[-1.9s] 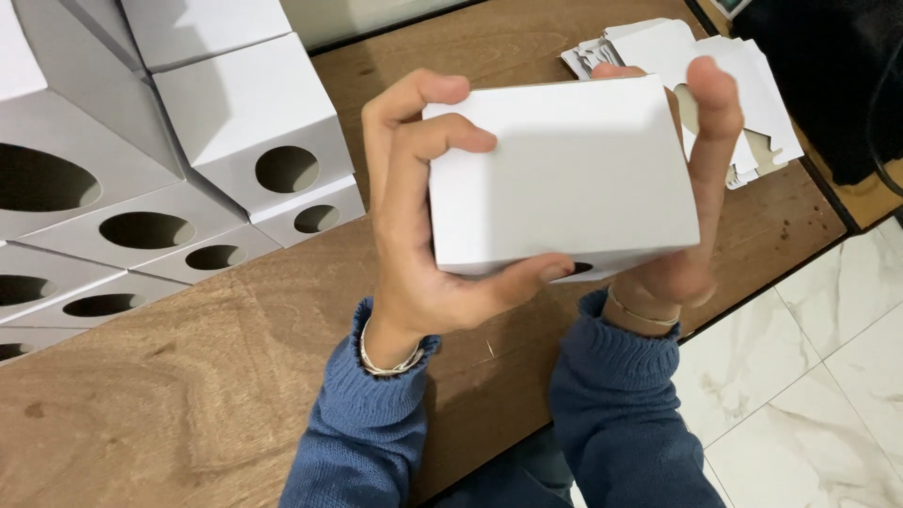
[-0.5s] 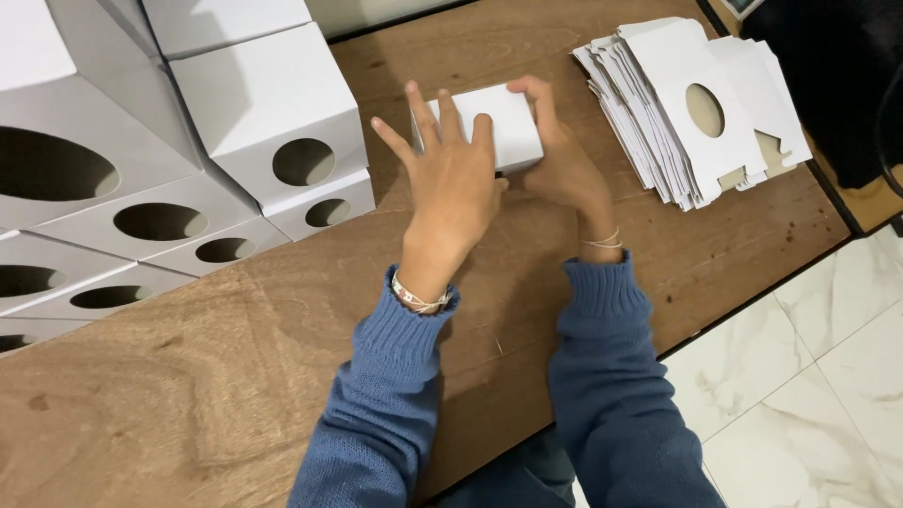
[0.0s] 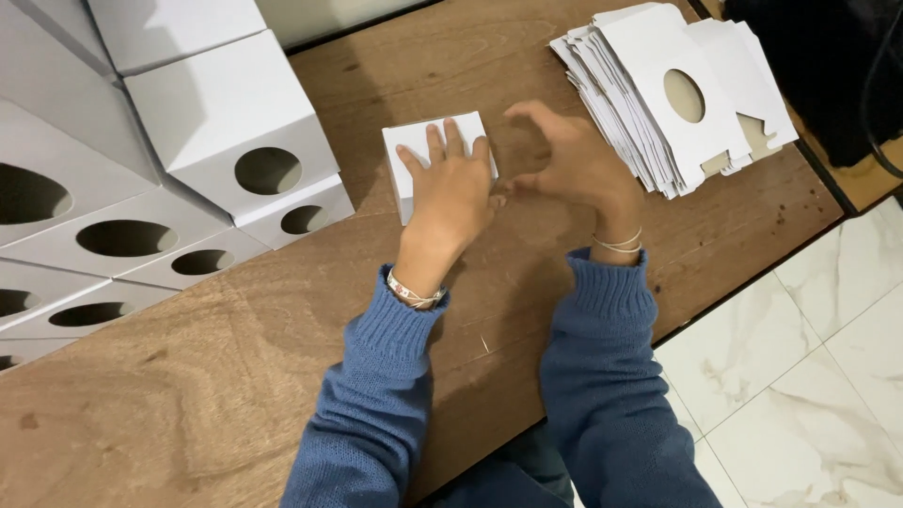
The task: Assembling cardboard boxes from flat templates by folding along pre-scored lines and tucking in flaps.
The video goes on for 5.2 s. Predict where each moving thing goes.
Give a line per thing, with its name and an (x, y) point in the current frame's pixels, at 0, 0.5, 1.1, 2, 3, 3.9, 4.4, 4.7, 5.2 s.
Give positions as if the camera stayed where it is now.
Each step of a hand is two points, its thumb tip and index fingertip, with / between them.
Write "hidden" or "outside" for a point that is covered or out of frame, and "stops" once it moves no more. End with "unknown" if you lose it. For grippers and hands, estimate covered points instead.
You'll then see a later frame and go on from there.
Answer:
small white assembled box with oval hole: (440, 167) (442, 141) stops
white flat box template with oval hole: (674, 92) (690, 71) (687, 79) (625, 135) (516, 121) (538, 141) (548, 136) (544, 135) (546, 128)
left hand: (494, 207)/(479, 142) (619, 170)/(634, 129) (622, 161)/(627, 135) (546, 45)/(614, 38) (425, 142)/(427, 134) (384, 93)/(385, 151) (377, 99)/(376, 166) (378, 110)/(365, 186) (377, 121)/(359, 196)
right hand: (512, 189)/(501, 116) (646, 132)/(679, 76) (649, 140)/(670, 112) (622, 158)/(650, 149) (676, 59)/(673, 127) (735, 91)/(708, 150) (742, 87)/(725, 162) (731, 91)/(734, 168) (769, 91)/(740, 174)

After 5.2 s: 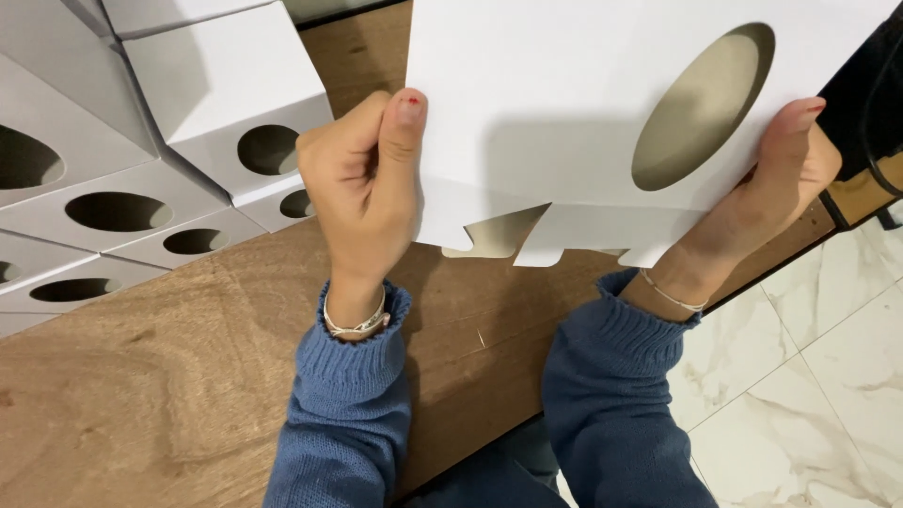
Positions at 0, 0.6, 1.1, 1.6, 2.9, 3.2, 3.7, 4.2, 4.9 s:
white flat box template with oval hole: (586, 120) (582, 98) (513, 159) (542, 200) (515, 249) (514, 254) (519, 247) (526, 250) (494, 198)
left hand: (405, 101)/(378, 180) (402, 93)/(385, 179) (409, 119)/(381, 151) (479, 147)/(453, 93) (490, 147)/(506, 152) (503, 155)/(503, 167) (553, 201)/(540, 197) (532, 206)/(527, 191) (545, 254)/(556, 226)
right hand: (814, 99)/(770, 184) (785, 93)/(776, 176) (662, 176)/(670, 188) (655, 147)/(749, 74) (637, 151)/(630, 158) (615, 206)/(602, 185) (596, 181)/(591, 172) (661, 146)/(614, 146) (631, 169)/(637, 118)

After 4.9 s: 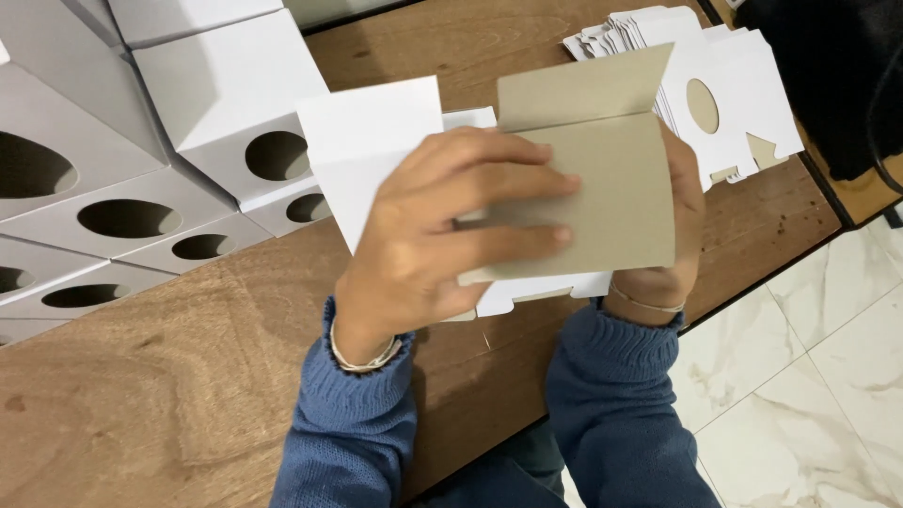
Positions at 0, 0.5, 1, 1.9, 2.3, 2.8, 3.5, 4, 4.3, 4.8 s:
white flat box template with oval hole: (501, 205) (519, 195) (546, 180) (522, 224) (519, 218) (538, 236) (546, 241) (548, 234) (548, 238) (559, 254)
left hand: (554, 262)/(565, 234) (547, 256)/(586, 246) (582, 172)/(588, 139) (577, 182)/(576, 187) (565, 189)/(572, 213) (588, 197)/(560, 219) (575, 190)/(575, 230) (550, 187)/(549, 219) (556, 189)/(550, 229) (604, 225)/(554, 235)
right hand: (637, 174)/(643, 123) (655, 152)/(643, 104) (631, 185)/(638, 164) (612, 171)/(606, 179) (617, 175)/(600, 192) (664, 180)/(640, 190) (609, 207)/(611, 214) (632, 199)/(634, 205) (588, 210)/(591, 222) (637, 224)/(648, 233)

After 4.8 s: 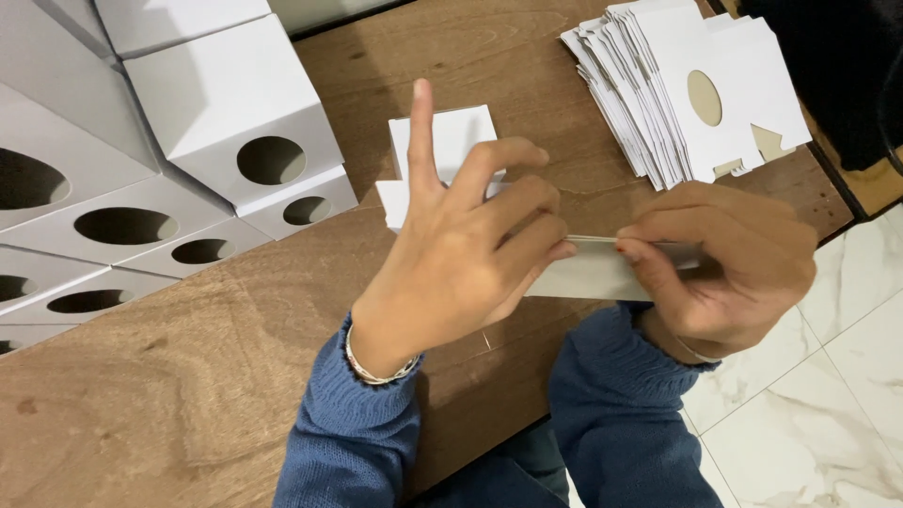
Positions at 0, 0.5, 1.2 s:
white flat box template with oval hole: (543, 258) (528, 231) (529, 226)
left hand: (587, 229)/(537, 239) (501, 190)/(515, 215) (534, 189)/(525, 212)
right hand: (623, 226)/(635, 235) (568, 201)/(563, 205) (559, 200)/(556, 217)

